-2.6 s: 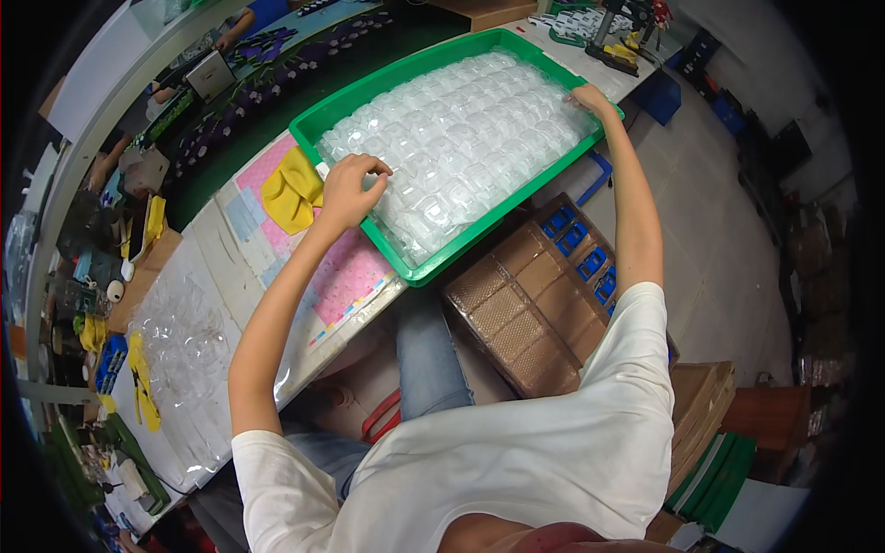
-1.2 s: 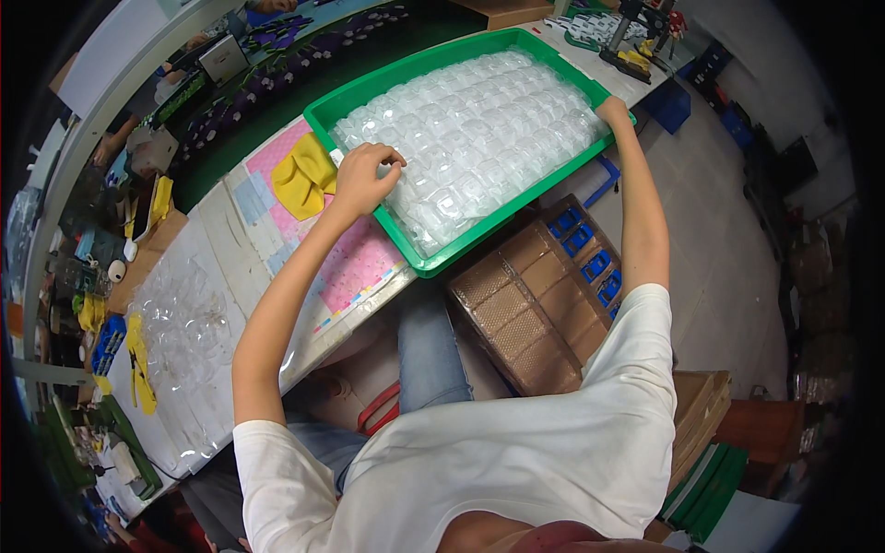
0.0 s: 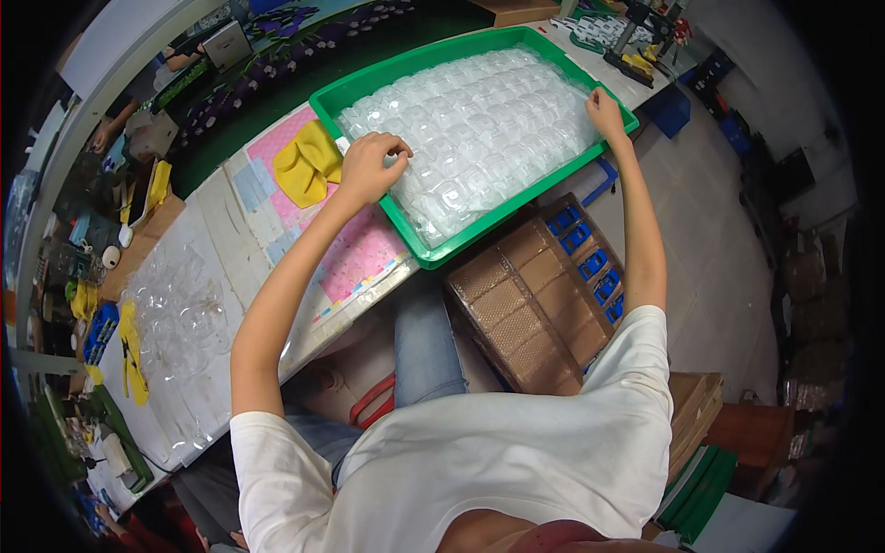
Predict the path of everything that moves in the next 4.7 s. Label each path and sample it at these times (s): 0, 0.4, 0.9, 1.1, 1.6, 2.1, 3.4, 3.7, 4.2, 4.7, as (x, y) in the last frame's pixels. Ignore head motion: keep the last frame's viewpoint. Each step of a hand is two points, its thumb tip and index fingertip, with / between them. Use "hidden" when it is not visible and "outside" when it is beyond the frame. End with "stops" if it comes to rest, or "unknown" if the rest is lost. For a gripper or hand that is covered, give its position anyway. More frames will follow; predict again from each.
thin white liner sheet: (532, 122) (544, 115) (531, 102) (515, 104) (487, 105) (478, 109) (430, 129) (446, 130) (435, 143) (424, 137)
bunch of clear plastic parts: (467, 135) (467, 135) (458, 137) (452, 139) (445, 158) (432, 168) (403, 168) (405, 170) (408, 173) (411, 175)
left hand: (401, 157)/(402, 156) (400, 157)/(401, 156) (402, 157)/(402, 157) (405, 157)/(403, 155) (512, 70)/(473, 64) (455, 83)/(446, 82) (368, 99)/(356, 81) (381, 134)/(402, 117) (378, 161)/(380, 142) (390, 161)/(383, 140)
right hand: (586, 99)/(590, 99) (577, 95)/(581, 93) (550, 103)/(555, 101) (536, 118)/(539, 114) (518, 139)/(522, 134) (507, 157)/(510, 152) (431, 148)/(413, 119) (425, 170)/(406, 156) (443, 126)/(465, 94) (445, 151)/(473, 111)

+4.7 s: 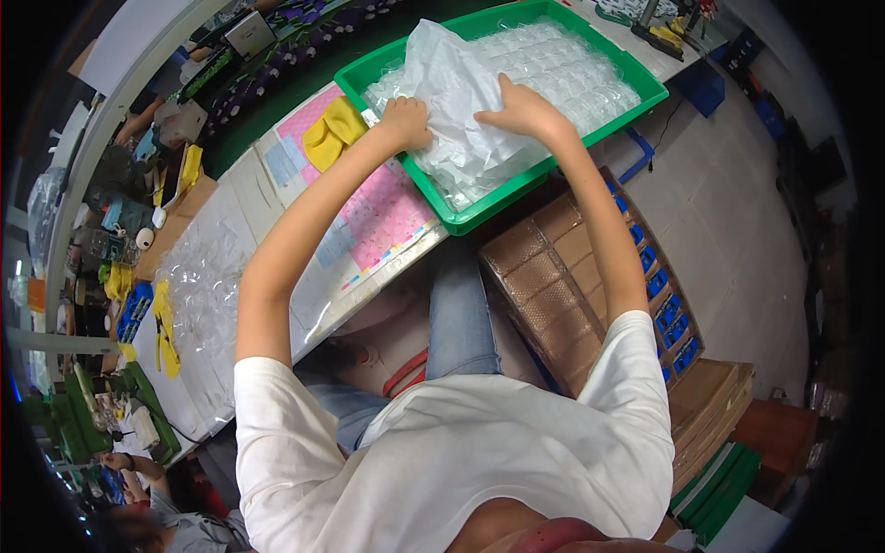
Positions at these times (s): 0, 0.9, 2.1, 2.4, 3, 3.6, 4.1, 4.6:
thin white liner sheet: (456, 108) (424, 112) (435, 119) (431, 120) (434, 121) (434, 115) (455, 102) (453, 110)
bunch of clear plastic parts: (445, 147) (423, 117) (432, 122) (428, 123) (431, 124) (432, 118) (451, 105) (449, 114)
left hand: (424, 132)/(416, 112) (437, 46)/(404, 17) (426, 69)/(366, 69) (420, 68)/(368, 65) (419, 67)/(380, 63) (405, 60)/(374, 57) (416, 49)/(384, 49) (427, 63)/(365, 67)
right hand: (477, 120)/(504, 81) (441, 145)/(440, 108) (439, 172)/(496, 133) (440, 177)/(492, 133) (454, 179)/(492, 135) (455, 161)/(488, 113) (486, 129)/(517, 84) (467, 153)/(516, 81)

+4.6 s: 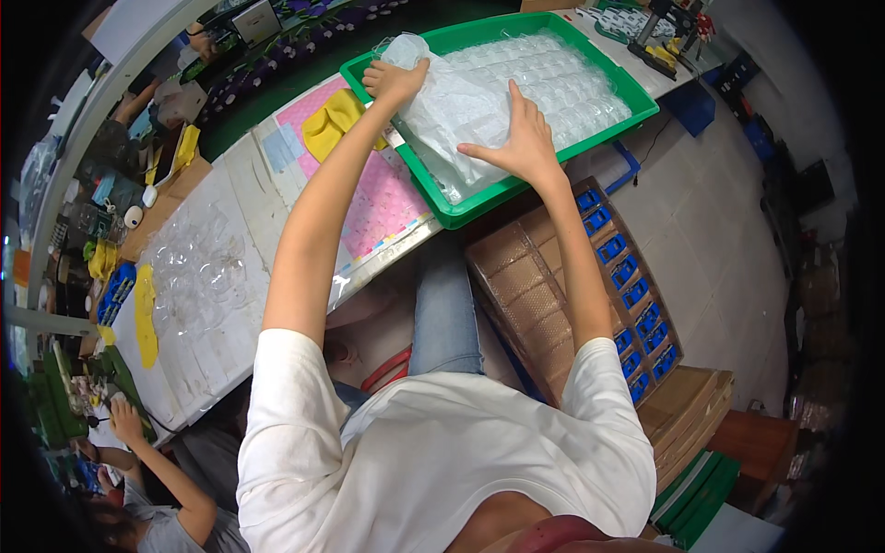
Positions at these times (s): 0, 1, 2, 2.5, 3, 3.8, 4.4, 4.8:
thin white liner sheet: (451, 111) (451, 104) (458, 97) (475, 88) (475, 90) (471, 106) (481, 107) (483, 98)
left hand: (429, 64)/(368, 63) (444, 63)/(377, 63) (447, 57)/(394, 60) (460, 41)/(421, 49) (456, 48)/(400, 63) (447, 57)/(403, 68) (448, 57)/(423, 68) (449, 51)/(435, 59)
right hand: (464, 150)/(515, 86) (480, 140)/(488, 92) (489, 144)/(503, 96) (504, 125)/(519, 82) (501, 134)/(515, 88) (490, 76)/(504, 87) (480, 74)/(485, 69) (477, 77)/(480, 70)

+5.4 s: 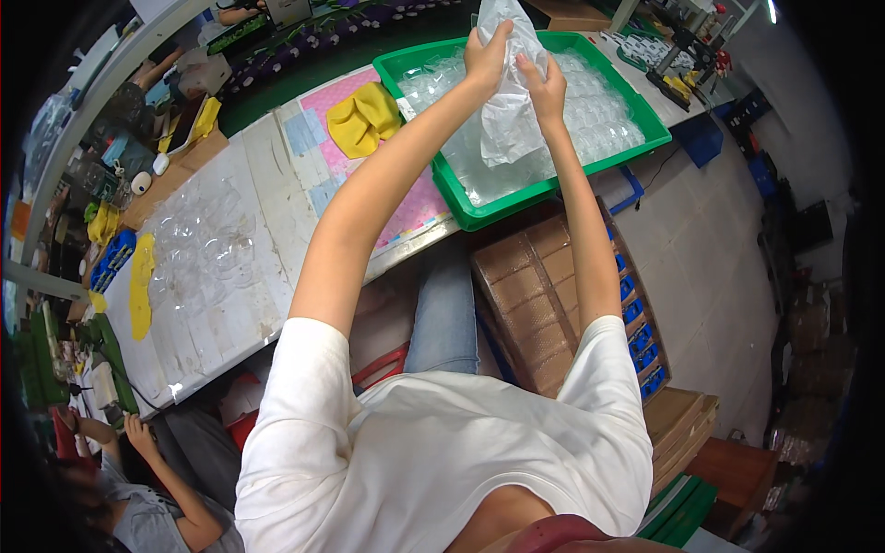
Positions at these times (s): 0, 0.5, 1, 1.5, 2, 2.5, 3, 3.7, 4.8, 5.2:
thin white liner sheet: (509, 90) (517, 70) (502, 72) (357, 61) (175, 218) (174, 240) (160, 264) (118, 240) (292, 346) (319, 362)
left hand: (508, 22)/(498, 25) outside outside outside (132, 197)/(148, 182) (148, 223)/(151, 228) (142, 263)/(133, 260) (132, 293)/(116, 290) (276, 364)/(251, 324) (326, 370)/(294, 345)
right hand: (519, 57)/(522, 51) (526, 28)/(541, 23) (502, 32)/(526, 23) (322, 18)/outside (146, 221)/(158, 179) (162, 232)/(155, 203) (126, 227)/(130, 219) (95, 176)/(99, 163) (308, 319)/(283, 316) (322, 327)/(302, 341)

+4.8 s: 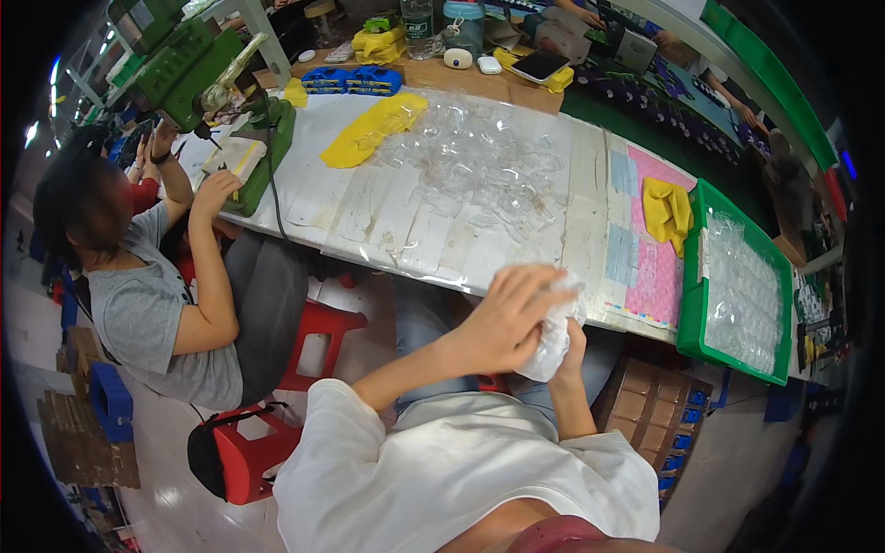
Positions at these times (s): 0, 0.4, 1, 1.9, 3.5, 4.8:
thin white liner sheet: (550, 329) (519, 349) hidden hidden hidden hidden
cream oval earbud case: (458, 58) (458, 58) (458, 58) (458, 58) (480, 61) (583, 268)
left hand: (534, 333)/(569, 293) (527, 362)/(528, 323) (517, 283)/(519, 272) (500, 302)/(504, 289) (479, 62)/(469, 60) (584, 269)/(580, 263)
right hand: (566, 318)/(542, 295) (535, 324)/(509, 319) (508, 360)/(488, 362) (648, 501)/(659, 514) outside (607, 274)/(618, 264)

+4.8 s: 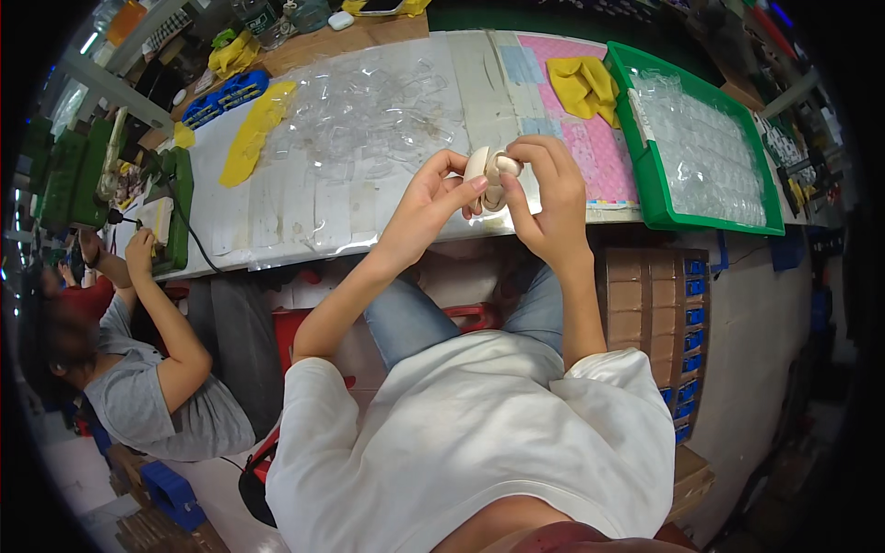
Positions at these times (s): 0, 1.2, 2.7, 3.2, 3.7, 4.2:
cream oval earbud case: (484, 177) (478, 178) (286, 39) (285, 39) (293, 33) (293, 33)
cream earbud: (509, 165) (489, 169) hidden hidden hidden hidden
left hand: (482, 178)/(481, 173) (474, 177)/(477, 178) (290, 42)/(278, 37) (288, 43)/(271, 40) (294, 38)/(287, 32) (454, 71)/(452, 63)
right hand: (512, 173)/(521, 157) (497, 181)/(512, 169) (542, 187)/(552, 171) stops

